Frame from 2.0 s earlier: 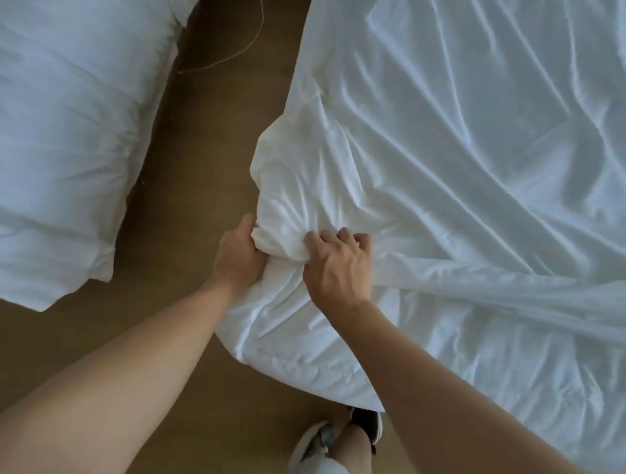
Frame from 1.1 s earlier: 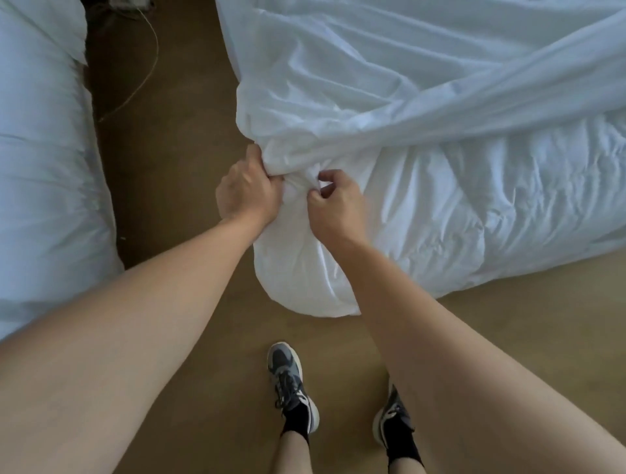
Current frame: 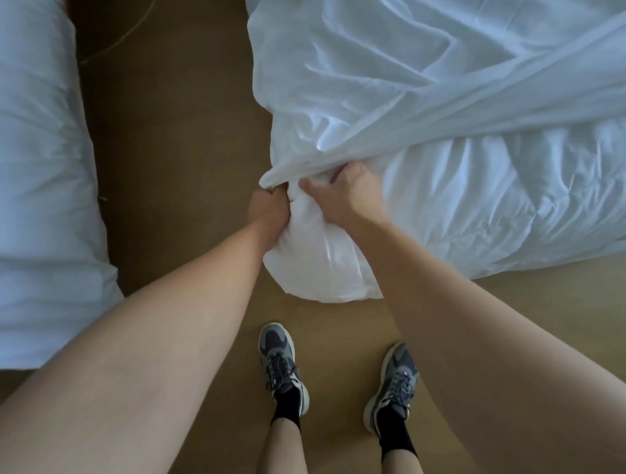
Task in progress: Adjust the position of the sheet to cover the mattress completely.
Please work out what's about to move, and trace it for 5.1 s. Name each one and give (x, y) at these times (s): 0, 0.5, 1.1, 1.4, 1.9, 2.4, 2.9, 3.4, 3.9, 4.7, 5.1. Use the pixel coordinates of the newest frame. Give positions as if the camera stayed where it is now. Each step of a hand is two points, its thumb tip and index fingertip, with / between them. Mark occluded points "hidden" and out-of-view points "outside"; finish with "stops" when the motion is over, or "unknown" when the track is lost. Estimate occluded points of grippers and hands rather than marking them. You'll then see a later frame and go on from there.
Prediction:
white bed sheet: (421, 78) (417, 49) (424, 53) (436, 56) (486, 49) (485, 9) outside outside outside outside outside
left hand: (279, 179)/(289, 195) (271, 190)/(283, 197) (286, 213)/(290, 208) (282, 228)/(278, 225) (328, 154)/(309, 134) (276, 207)/(262, 220) (260, 213)/(263, 213) (342, 38)/(332, 45) outside outside outside
right hand: (305, 176)/(326, 181) (333, 151)/(338, 173) (306, 194)/(300, 194) (389, 125)/(404, 141) (429, 253)/(437, 258) (328, 143)/(330, 145) (309, 249)/(304, 253) outside outside/(318, 6) outside outside

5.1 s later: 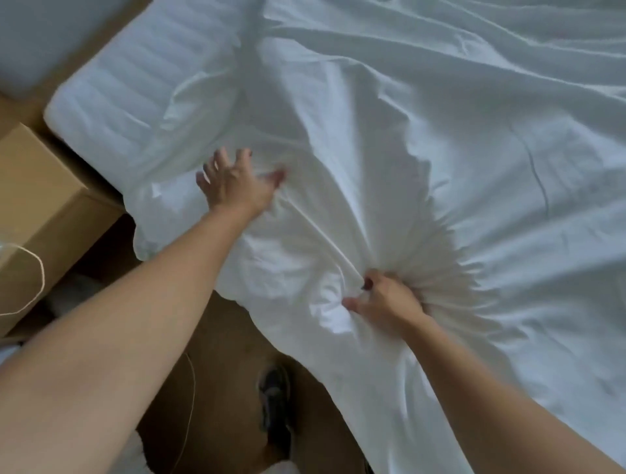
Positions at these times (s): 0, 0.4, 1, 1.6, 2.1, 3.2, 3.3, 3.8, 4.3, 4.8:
white bed sheet: (421, 195) (353, 156) (298, 123) (291, 123) (316, 111) (248, 122) (245, 132) (212, 164) (231, 180) (240, 168)
left hand: (281, 174)/(246, 159) (266, 171)/(232, 157) (178, 171)/(166, 165) (203, 90)/(206, 93) (243, 46)/(226, 42) (107, 155)/(133, 185) (101, 170)/(127, 194) (39, 222)/(57, 247) (161, 256)/(159, 263) (170, 274)/(161, 285)
right hand: (343, 302)/(363, 292) (301, 164)/(320, 164) (230, 199)/(266, 191) (239, 125)/(260, 113) (243, 137)/(270, 116) (141, 173)/(182, 174) (142, 204)/(172, 205) (152, 234)/(180, 237) (168, 286)/(201, 269) (214, 273)/(218, 264)

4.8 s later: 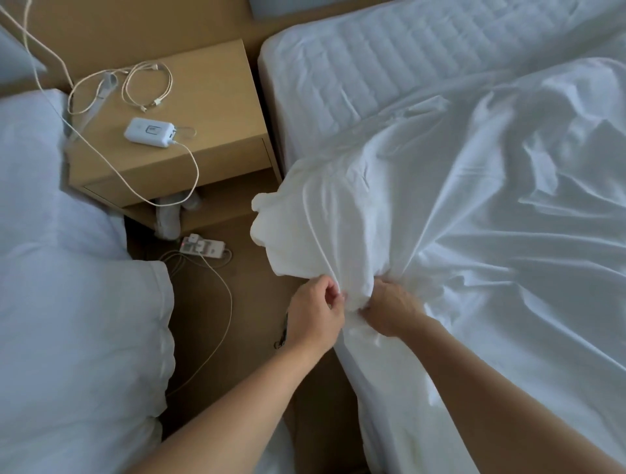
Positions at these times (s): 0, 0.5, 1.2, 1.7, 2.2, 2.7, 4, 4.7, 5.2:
white bed sheet: (479, 244) (425, 215) (409, 164) (401, 187) (406, 146) (409, 172) (408, 170) (430, 197) (423, 197)
left hand: (344, 292)/(336, 301) (311, 224)/(305, 229) (265, 210)/(270, 203) (271, 195)/(264, 183) (263, 188)/(246, 203) (248, 233)/(272, 231) (298, 218)/(304, 212) (301, 192)/(299, 191) (313, 233)/(314, 231)
right hand: (365, 306)/(370, 297) (317, 212)/(330, 190) (319, 210)/(329, 205) (313, 160)/(311, 158) (281, 154)/(302, 136) (311, 211)/(332, 207) (312, 133)/(323, 139) (326, 240)/(342, 236) (354, 271)/(364, 270)

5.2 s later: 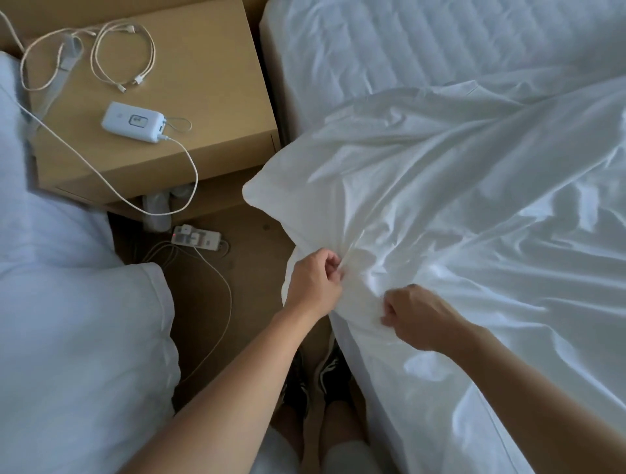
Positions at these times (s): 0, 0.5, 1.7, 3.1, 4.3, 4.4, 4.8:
white bed sheet: (469, 244) (490, 251) (465, 237) (498, 232) (564, 116) (540, 129) (518, 184)
left hand: (340, 269)/(340, 267) (329, 246)/(328, 242) (309, 263)/(312, 254) (362, 200)/(343, 191) (314, 159)/(320, 162) (312, 151)/(315, 162) (340, 147)/(340, 153)
right hand: (385, 316)/(398, 318) (365, 272)/(379, 259) (337, 231)/(338, 206) (388, 281)/(383, 283) (421, 61)/(422, 55) (405, 75)/(419, 66) (399, 137)/(412, 155)

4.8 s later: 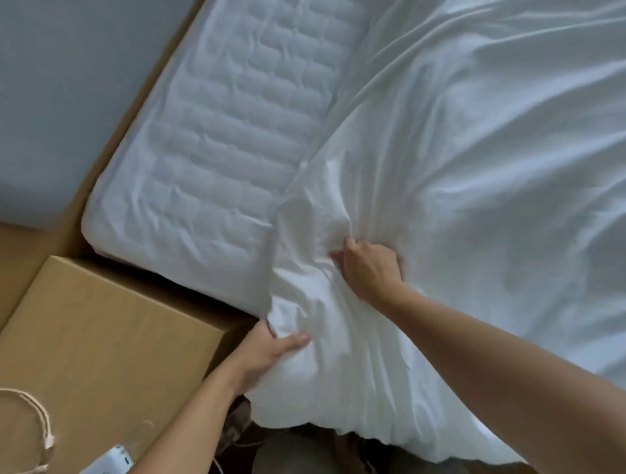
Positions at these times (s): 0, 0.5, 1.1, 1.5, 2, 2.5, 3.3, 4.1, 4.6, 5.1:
white bed sheet: (469, 225) (500, 249) (491, 273) (493, 282) (496, 322) (459, 352) (479, 338) (508, 360) (548, 331) (586, 330)
left hand: (314, 339)/(307, 320) (335, 339)/(290, 322) (284, 378)/(270, 371) (280, 338)/(270, 335) (302, 356)/(293, 361) (316, 442)/(307, 427) (314, 405)/(309, 390) (282, 381)/(262, 342) (441, 411)/(452, 340) (490, 416)/(500, 353)
right hand: (331, 251)/(353, 250) (457, 257)/(476, 276) (388, 321)/(384, 291) (442, 375)/(452, 378) (398, 429)/(410, 459) (351, 398)/(349, 405) (462, 415)/(474, 430) (556, 430)/(573, 439) outside (551, 393)/(550, 395)

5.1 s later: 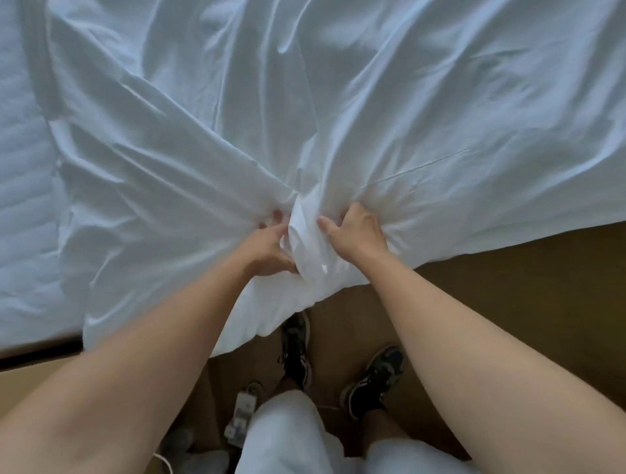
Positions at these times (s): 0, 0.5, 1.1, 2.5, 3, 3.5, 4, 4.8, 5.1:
white bed sheet: (323, 147) (301, 140) (312, 127) (419, 91) (586, 40) outside outside outside outside
left hand: (304, 270)/(299, 214) (304, 272)/(292, 206) (317, 285)/(310, 209) (445, 222)/(427, 176) (569, 134)/(565, 137) outside outside outside outside
right hand: (330, 217)/(343, 219) (371, 216)/(373, 225) (476, 206)/(472, 217) (569, 174)/(573, 179) outside outside outside outside outside

